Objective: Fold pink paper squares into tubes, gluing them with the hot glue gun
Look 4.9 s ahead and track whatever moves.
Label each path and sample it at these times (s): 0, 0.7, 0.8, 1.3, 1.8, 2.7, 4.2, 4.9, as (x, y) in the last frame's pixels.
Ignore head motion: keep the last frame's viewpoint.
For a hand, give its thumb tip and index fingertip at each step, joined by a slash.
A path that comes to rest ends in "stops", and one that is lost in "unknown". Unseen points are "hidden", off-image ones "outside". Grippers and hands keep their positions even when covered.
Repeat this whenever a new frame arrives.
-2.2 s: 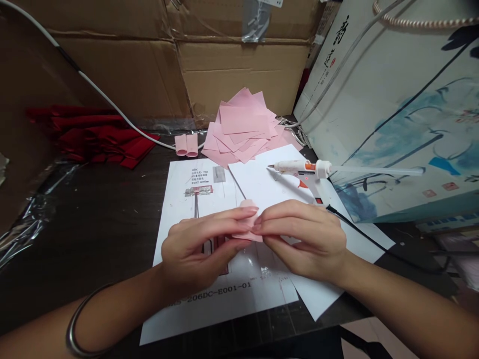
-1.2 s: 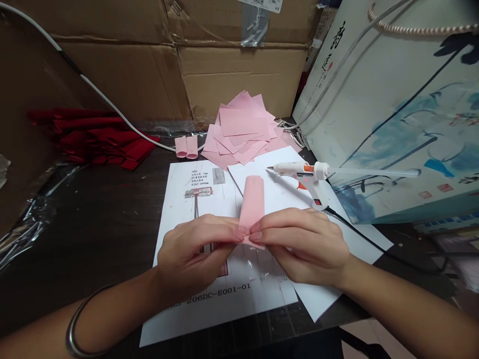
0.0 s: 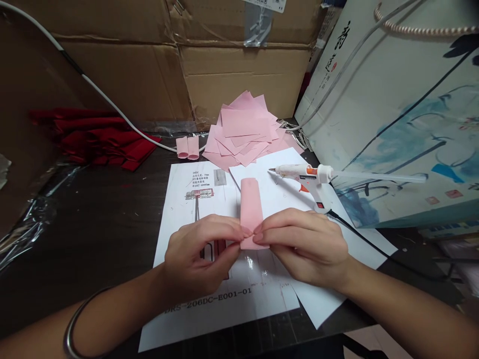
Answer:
pink paper tube: (251, 212) (252, 206) (253, 206) (254, 209) (257, 205) (229, 201) (243, 212) (247, 211)
left hand: (241, 245)/(249, 242) (244, 245)/(254, 242) (241, 245)/(251, 241) (245, 248)/(252, 249) (246, 249)/(253, 247) (247, 233)/(252, 235) (249, 230)/(249, 225) (231, 212)/(233, 222)
right hand: (274, 235)/(257, 246) (267, 234)/(255, 237) (268, 234)/(257, 237) (272, 235)/(258, 239) (269, 241)/(256, 244) (265, 235)/(253, 225) (248, 239)/(249, 240) (270, 202)/(270, 205)

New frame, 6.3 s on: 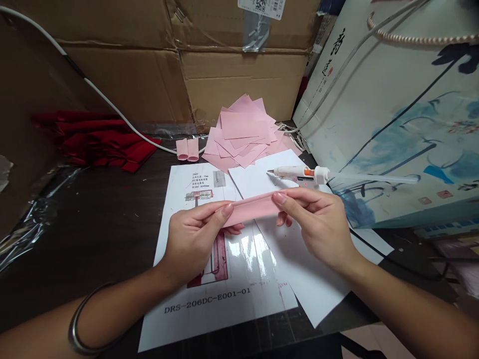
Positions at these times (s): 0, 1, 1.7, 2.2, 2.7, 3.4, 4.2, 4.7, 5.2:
pink paper tube: (250, 209) (243, 227) (247, 217) (251, 213) (184, 146) (182, 146) stops
pink paper square: (241, 125) (241, 125) (241, 125) (241, 125) (241, 125) (241, 125) (246, 120) (260, 177) (263, 201)
left hand: (235, 208)/(240, 206) (236, 212)/(241, 214) (237, 210)/(235, 212) (236, 213)/(240, 227) (176, 155)/(179, 156) (201, 140)/(202, 137) (237, 126)/(238, 127) (243, 165)/(242, 167) (259, 203)/(254, 186)
right hand: (275, 197)/(270, 200) (261, 217)/(255, 219) (265, 211)/(263, 212) (268, 203)/(263, 206) (268, 204)/(259, 198) unknown

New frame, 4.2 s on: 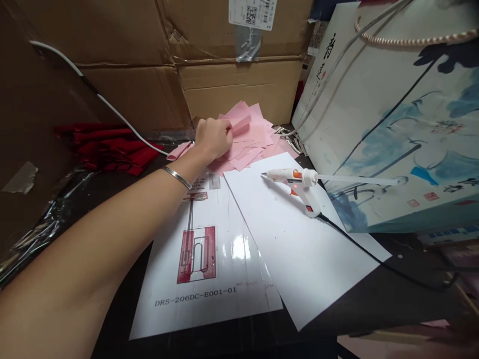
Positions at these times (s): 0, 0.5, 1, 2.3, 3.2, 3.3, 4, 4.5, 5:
pink paper square: (238, 126) (240, 180) (244, 204) (246, 213) (250, 209) stops
left hand: (231, 131)/(232, 133) (228, 169)/(228, 171) (243, 205)/(241, 189) (238, 211)/(247, 199) (246, 216)/(249, 211) (247, 218)/(252, 211) (246, 223)/(251, 210) (249, 229)/(252, 211) (249, 229)/(251, 212)

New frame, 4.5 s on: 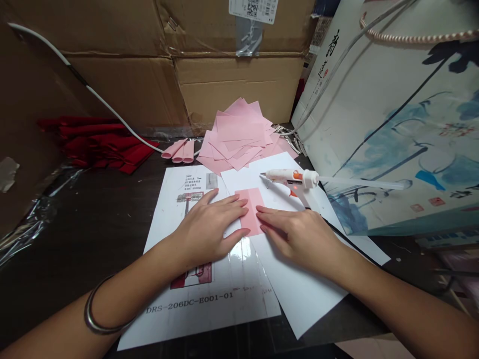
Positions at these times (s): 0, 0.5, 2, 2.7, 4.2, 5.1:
left hand: (247, 231)/(250, 213) (247, 231)/(249, 214) (250, 230)/(250, 207) (250, 230)/(250, 206) (242, 221)/(249, 205) (222, 188)/(227, 174)
right hand: (269, 226)/(255, 218) (268, 226)/(255, 219) (268, 223)/(255, 215) (267, 221)/(256, 216) (263, 265)/(246, 253) (262, 252)/(244, 227)

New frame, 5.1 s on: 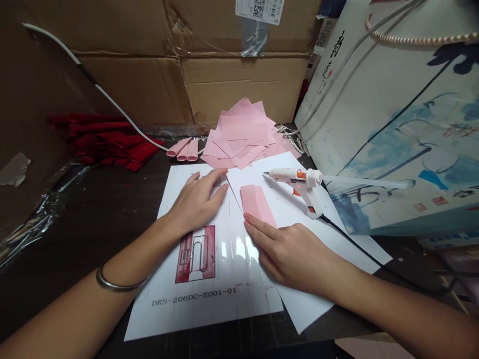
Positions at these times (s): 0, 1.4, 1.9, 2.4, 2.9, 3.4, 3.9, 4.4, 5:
white hot glue gun: (299, 178) (299, 178) (299, 178) (297, 178) (292, 182) (292, 181) (291, 181) (292, 183) (292, 186)
left hand: (226, 186)/(230, 172) (251, 217)/(257, 205) (255, 222)/(257, 206) (258, 226)/(258, 207) stops
right hand: (265, 249)/(246, 225) (267, 277)/(248, 248) (301, 213)/(317, 181) (294, 191)/(308, 212) (290, 193)/(302, 213) (289, 194)/(293, 205) (288, 193)/(298, 210) (289, 195)/(308, 215) (291, 200)/(316, 222)

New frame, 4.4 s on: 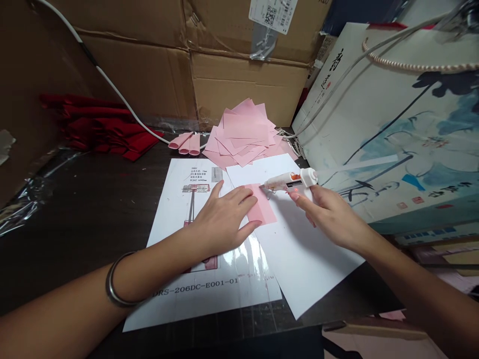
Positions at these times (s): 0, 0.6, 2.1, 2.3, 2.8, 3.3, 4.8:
white hot glue gun: (293, 181) (294, 184) (325, 220) (324, 220) (324, 220) (323, 217) (319, 210)
right hand: (291, 192)/(306, 211) (293, 196)/(314, 217) (324, 236)/(350, 259) (322, 236)/(352, 261) (322, 235)/(349, 261) (321, 232)/(350, 258) (315, 224)/(346, 252)

